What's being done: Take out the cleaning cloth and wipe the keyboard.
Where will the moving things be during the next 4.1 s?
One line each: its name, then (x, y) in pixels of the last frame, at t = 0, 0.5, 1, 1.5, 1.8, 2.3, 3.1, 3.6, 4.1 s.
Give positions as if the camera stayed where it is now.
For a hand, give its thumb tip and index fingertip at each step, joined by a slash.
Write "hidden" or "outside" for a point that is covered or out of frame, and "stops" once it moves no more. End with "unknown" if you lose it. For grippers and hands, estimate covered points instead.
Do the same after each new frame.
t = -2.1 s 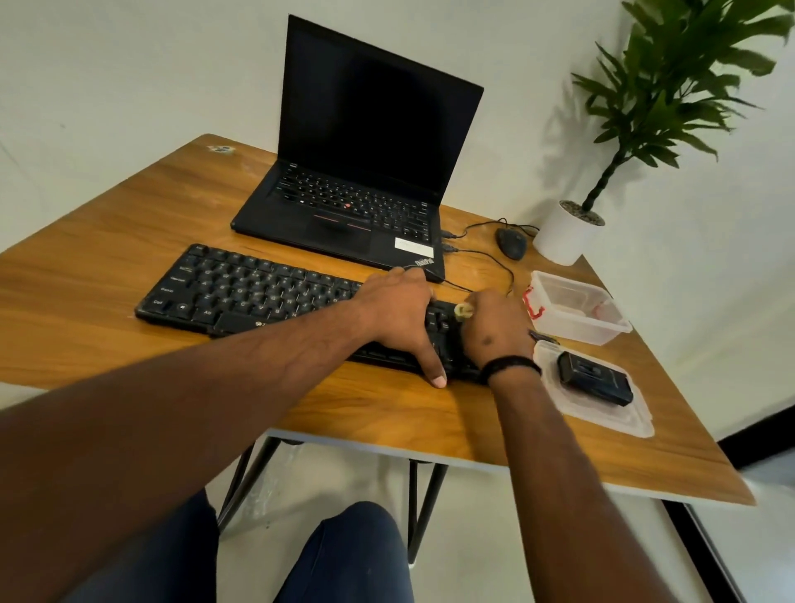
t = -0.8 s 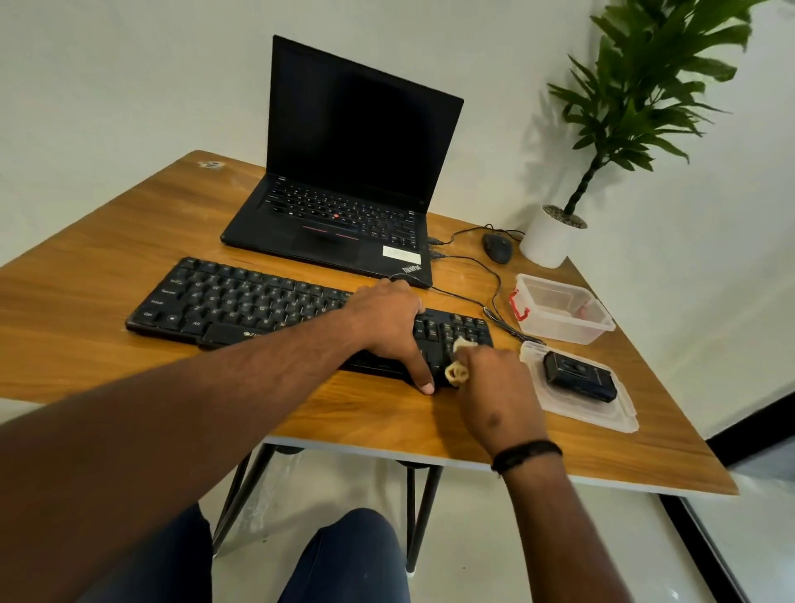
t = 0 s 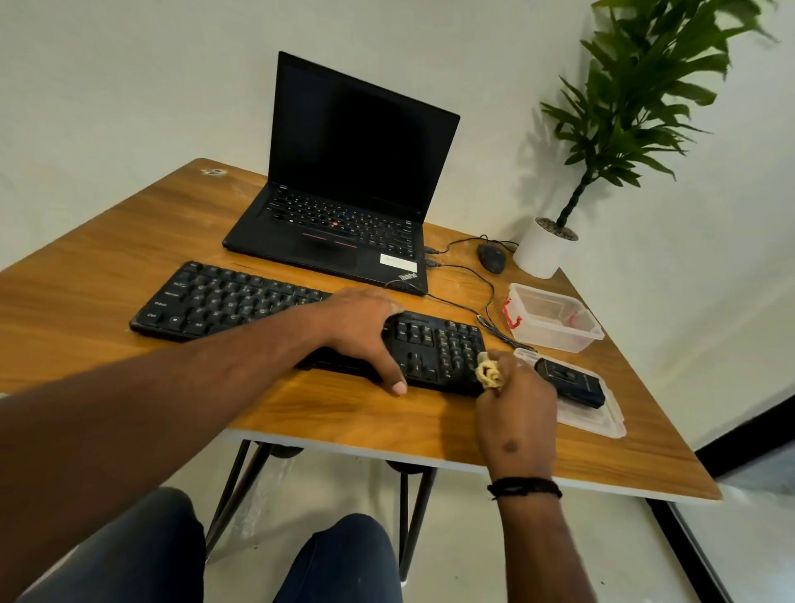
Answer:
yellow cleaning cloth: (488, 372) (484, 344) (461, 339) (403, 347) (427, 356) (392, 305) (455, 322) (478, 342) (481, 364)
right hand: (496, 382)/(485, 348) (488, 359)/(480, 342) (454, 352)/(451, 333) (401, 355)/(414, 339) (435, 363)/(419, 340) (401, 314)/(391, 313) (464, 327)/(456, 319) (483, 347)/(473, 333) (492, 370)/(475, 350)

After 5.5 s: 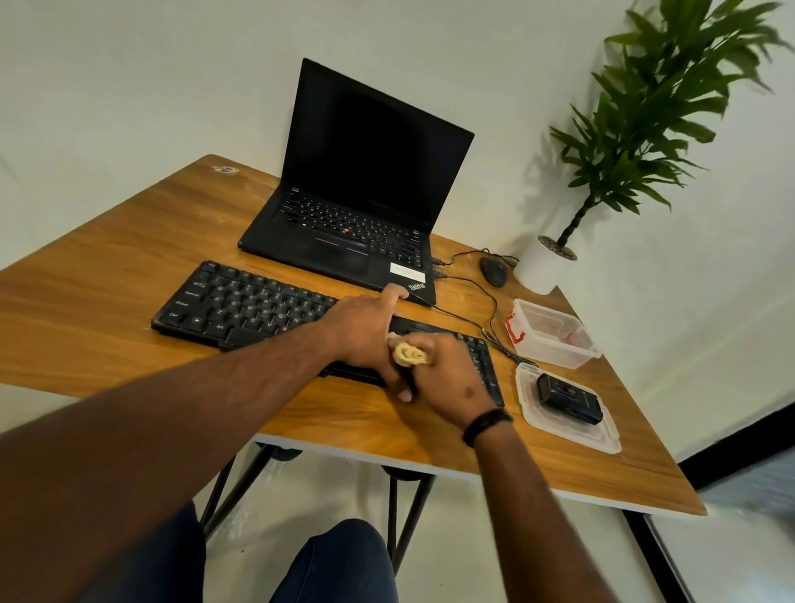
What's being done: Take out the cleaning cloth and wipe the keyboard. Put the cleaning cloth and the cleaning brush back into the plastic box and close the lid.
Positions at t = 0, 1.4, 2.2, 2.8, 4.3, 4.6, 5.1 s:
yellow cleaning cloth: (407, 353) (428, 311) (381, 340) (373, 349) (487, 361) (544, 375) (585, 392)
left hand: (404, 398)/(407, 294) (375, 389)/(375, 305) (369, 390)/(373, 315) (364, 386)/(373, 304) (488, 345)/(480, 347) (531, 355)/(522, 361) (563, 373)/(553, 382)
right hand: (410, 361)/(387, 354) (433, 318)/(422, 301) (385, 359)/(361, 334) (373, 367)/(353, 343) (513, 352)/(516, 349) (576, 376)/(572, 376) (627, 393)/(635, 396)

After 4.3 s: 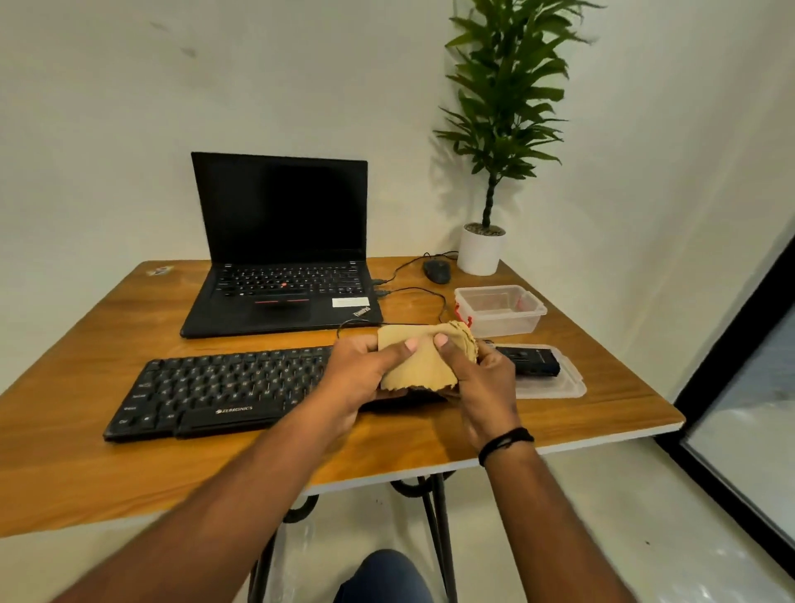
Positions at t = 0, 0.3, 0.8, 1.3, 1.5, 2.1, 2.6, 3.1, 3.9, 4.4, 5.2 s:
yellow cleaning cloth: (424, 356) (485, 349) (535, 350) (526, 352) (524, 352) (527, 350) stops
black external keyboard: (288, 387) (288, 387) (288, 387) (288, 387) (288, 387) (288, 387) (288, 387) (302, 379) (295, 355) (287, 355) (287, 355)
left hand: (414, 342)/(411, 346) (462, 336)/(459, 344) (508, 341)/(503, 352) (500, 339)/(488, 319) (496, 339)/(496, 325) (450, 329)/(450, 310) (323, 363)/(326, 352) (245, 418)/(242, 407) (242, 386)/(241, 376) (368, 367)/(366, 359) (514, 347)/(496, 332)
right hand: (437, 340)/(441, 336) (510, 339)/(506, 341) (567, 337)/(575, 337) (565, 345)/(569, 331) (562, 345)/(562, 341) (548, 332)/(570, 324) (344, 375)/(353, 363) (316, 394)/(310, 383) (309, 366)/(305, 360) (381, 344)/(384, 337) (546, 339)/(559, 326)

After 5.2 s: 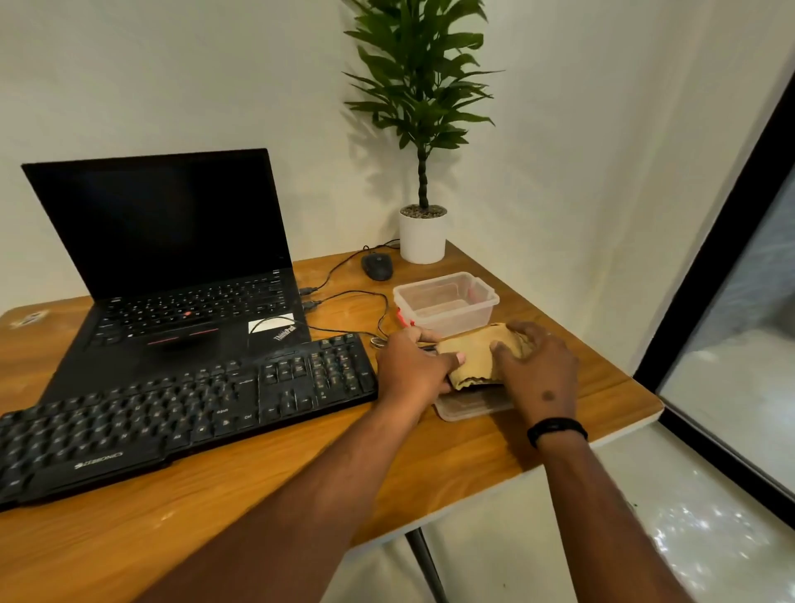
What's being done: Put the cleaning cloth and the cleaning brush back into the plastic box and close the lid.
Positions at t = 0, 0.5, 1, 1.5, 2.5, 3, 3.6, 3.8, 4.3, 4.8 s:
yellow cleaning cloth: (481, 354) (462, 287) (440, 291) (456, 307) (456, 307) (456, 307) (456, 307) (456, 307) hidden hidden
black rectangular cleaning brush: (479, 373) (479, 373) (479, 373) (479, 373) (462, 297) (442, 302) stops
clear plastic lid: (484, 394) (484, 394) (484, 394) (484, 394) (484, 394) (484, 394) (484, 394) (482, 378) (478, 343) (440, 282)
left hand: (462, 355)/(440, 339) (444, 287)/(431, 277) (425, 290)/(419, 284) (456, 298)/(454, 303) (455, 314)/(449, 286) (439, 309)/(426, 296) (424, 306)/(421, 313) (421, 370)/(412, 389) (396, 333)/(408, 355) (399, 283)/(394, 288)
right hand: (499, 339)/(512, 319) (487, 269)/(490, 261) (464, 277)/(465, 272) (460, 278)/(463, 273) (479, 305)/(469, 282) (457, 303)/(444, 291) (475, 283)/(477, 288) (503, 335)/(516, 344) (552, 285)/(534, 322) (484, 269)/(488, 267)

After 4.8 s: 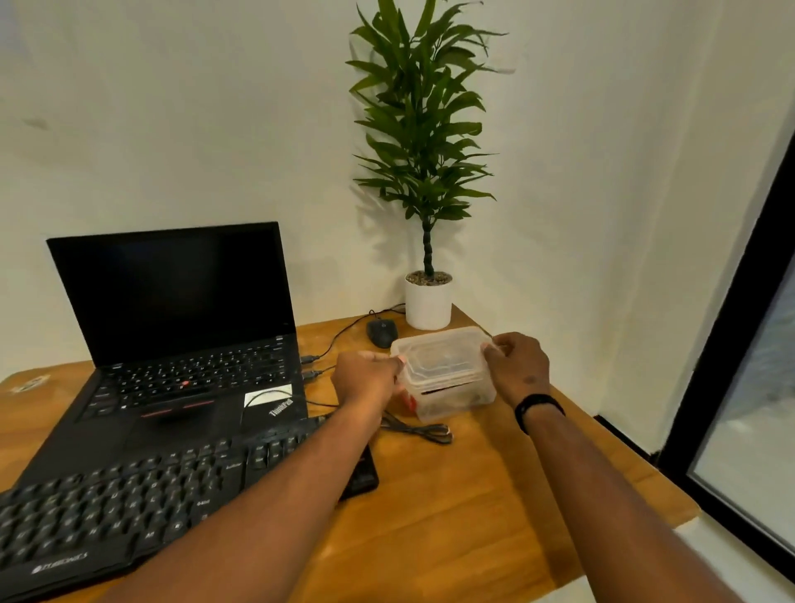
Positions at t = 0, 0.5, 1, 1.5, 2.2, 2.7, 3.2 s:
left hand: (400, 357)/(396, 363) (402, 370)/(393, 374) (414, 377)/(399, 377) (413, 380)/(400, 370) (410, 382)/(379, 349) (409, 385)/(399, 377) (412, 379)/(400, 372)
right hand: (489, 343)/(494, 340) (492, 355)/(486, 350) (496, 360)/(488, 369) (497, 360)/(489, 369) (493, 357)/(489, 361) (487, 362)/(503, 354) (493, 359)/(504, 346)

